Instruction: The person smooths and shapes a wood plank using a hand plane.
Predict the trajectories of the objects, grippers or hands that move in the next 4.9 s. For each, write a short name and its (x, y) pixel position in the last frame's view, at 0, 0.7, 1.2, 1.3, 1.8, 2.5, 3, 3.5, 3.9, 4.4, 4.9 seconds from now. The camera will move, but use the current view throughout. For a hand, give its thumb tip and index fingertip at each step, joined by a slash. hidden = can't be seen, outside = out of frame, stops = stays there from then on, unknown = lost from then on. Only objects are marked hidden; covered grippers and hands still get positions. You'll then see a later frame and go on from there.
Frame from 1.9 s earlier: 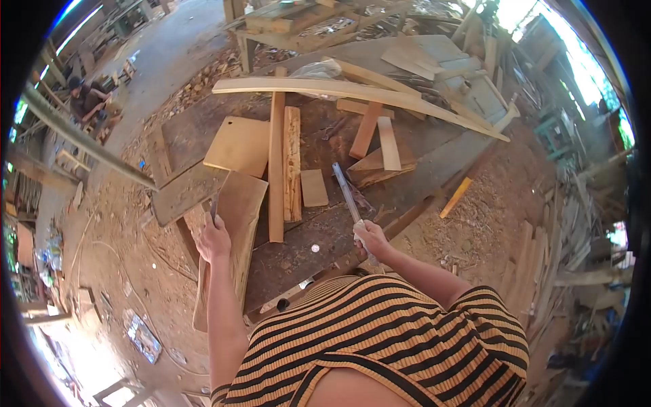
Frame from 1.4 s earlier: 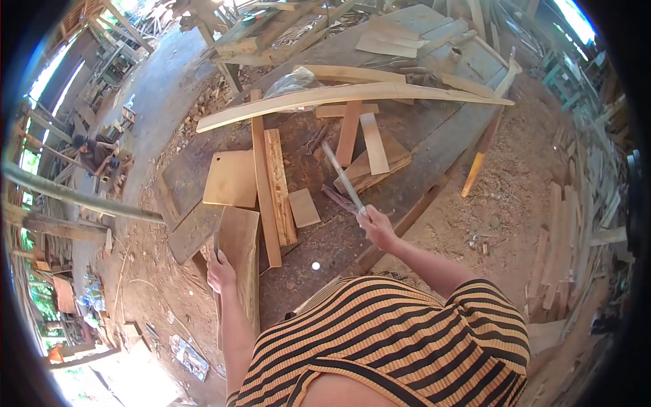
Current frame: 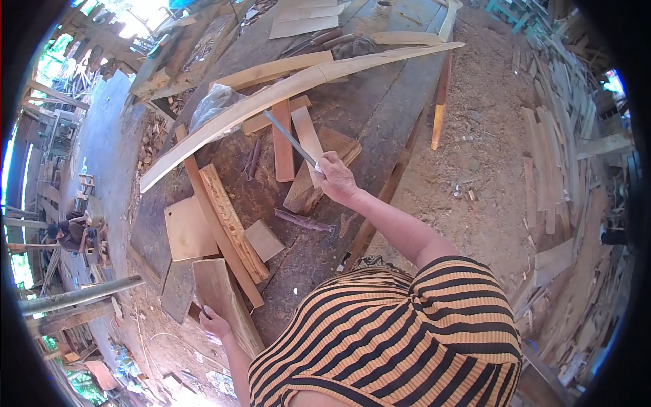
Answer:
metal file with cloth-wrapped handle: (297, 146) (280, 134) (184, 287) (189, 296) (191, 298) (198, 299) (192, 300) stops
right hand: (316, 172)/(321, 168) (300, 163)/(305, 160) (211, 288)/(214, 279) (212, 298)/(214, 288) (208, 296)/(209, 289) stops

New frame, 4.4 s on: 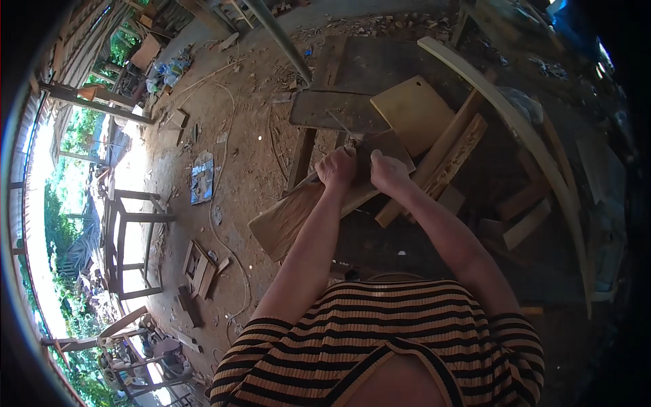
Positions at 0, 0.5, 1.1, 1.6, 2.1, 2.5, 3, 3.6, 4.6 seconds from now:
metal file with cloth-wrapped handle: (359, 140) (361, 142) (369, 143) (385, 133) (374, 132) (365, 143) (365, 144) (365, 144) (370, 149)
right hand: (375, 164)/(378, 163) (378, 168)/(382, 165) (376, 165)/(385, 163) (414, 127)/(384, 153) (386, 158)/(395, 159) (377, 165)/(383, 163) (378, 167)/(383, 166) (379, 167)/(382, 165) (387, 173)/(387, 169)

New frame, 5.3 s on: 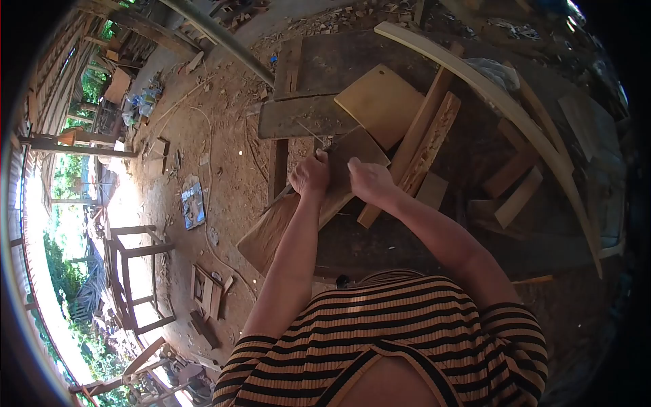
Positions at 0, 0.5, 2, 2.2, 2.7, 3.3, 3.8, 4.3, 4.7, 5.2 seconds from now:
metal file with cloth-wrapped handle: (335, 152) (337, 153) (353, 161) (348, 157) (342, 156) (333, 146) (331, 145) (333, 145) (335, 148) (364, 179)
right hand: (358, 175)/(357, 171) (359, 177)/(360, 174) (374, 193)/(375, 188) (371, 186)/(371, 182) (366, 181)/(365, 177) (353, 167)/(352, 164) (349, 165)/(349, 162) (352, 167)/(352, 164) (354, 170)/(354, 168) (382, 205)/(386, 201)

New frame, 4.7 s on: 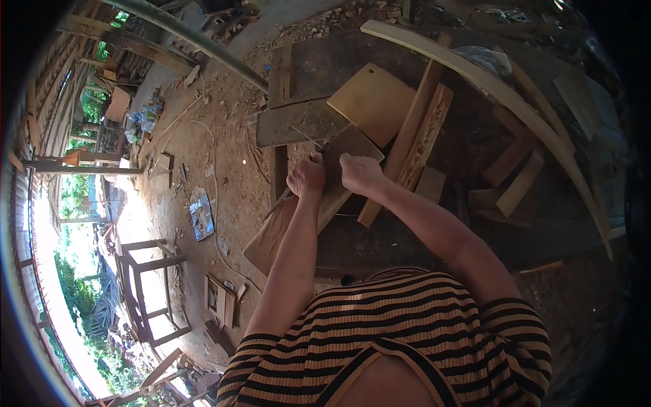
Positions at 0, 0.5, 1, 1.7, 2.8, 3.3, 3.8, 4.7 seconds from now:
metal file with cloth-wrapped handle: (329, 151) (359, 179) (347, 140) (433, 189) (433, 190) (433, 192) (435, 190) (440, 192)
long thin dark metal blade: (307, 167) (306, 166) (308, 166) (301, 191) (296, 194) (296, 195) (295, 195) (273, 210)
left hand: (313, 153)/(311, 165) (311, 153)/(310, 164) (316, 157)/(312, 164) (316, 189)/(305, 174) (310, 191)/(300, 177) (308, 190)/(300, 178) (308, 191)/(300, 178) (279, 205)/(277, 206)
right hand: (349, 171)/(349, 168) (379, 203)/(383, 198) (368, 166)/(375, 162) (440, 219)/(446, 224) (437, 218)/(440, 223) stops

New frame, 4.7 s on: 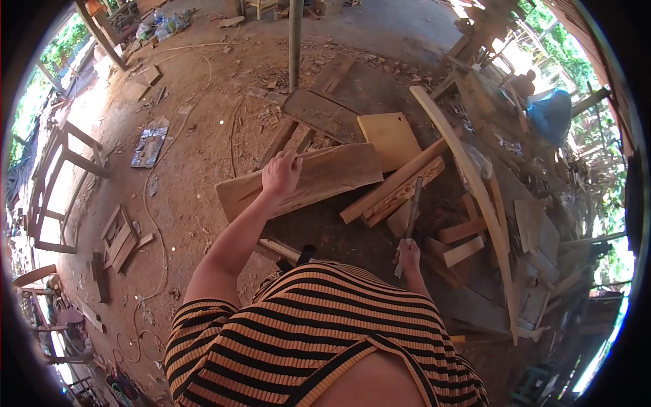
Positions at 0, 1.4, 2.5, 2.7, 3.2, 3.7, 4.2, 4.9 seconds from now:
metal file with cloth-wrapped handle: (411, 224) (322, 154) (321, 154) (320, 155) (315, 149) (321, 158) stops
left hand: (300, 160)/(295, 161) (305, 151)/(299, 158) stops
right hand: (403, 239)/(401, 245) (328, 175)/(336, 174) (330, 177)/(337, 177) (329, 177)/(336, 177) (323, 169)/(330, 167) (329, 177)/(335, 174) stops

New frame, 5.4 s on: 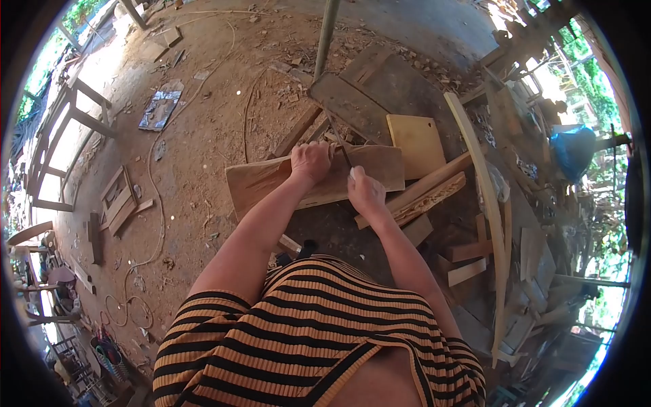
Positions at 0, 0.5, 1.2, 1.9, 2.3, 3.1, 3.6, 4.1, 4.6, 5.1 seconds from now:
metal file with cloth-wrapped handle: (346, 156) (344, 153) (354, 180) (354, 172) (357, 180) (345, 154) (345, 155) (347, 156) (349, 160) (350, 162)
right hand: (350, 178)/(356, 175) (349, 172)/(355, 170) (358, 206)/(365, 203) (358, 195)/(366, 194) (361, 205)/(368, 204) (347, 171)/(355, 169) (349, 173)/(355, 172) (349, 175)/(356, 174) (351, 179)/(358, 178) (351, 181)/(358, 178)

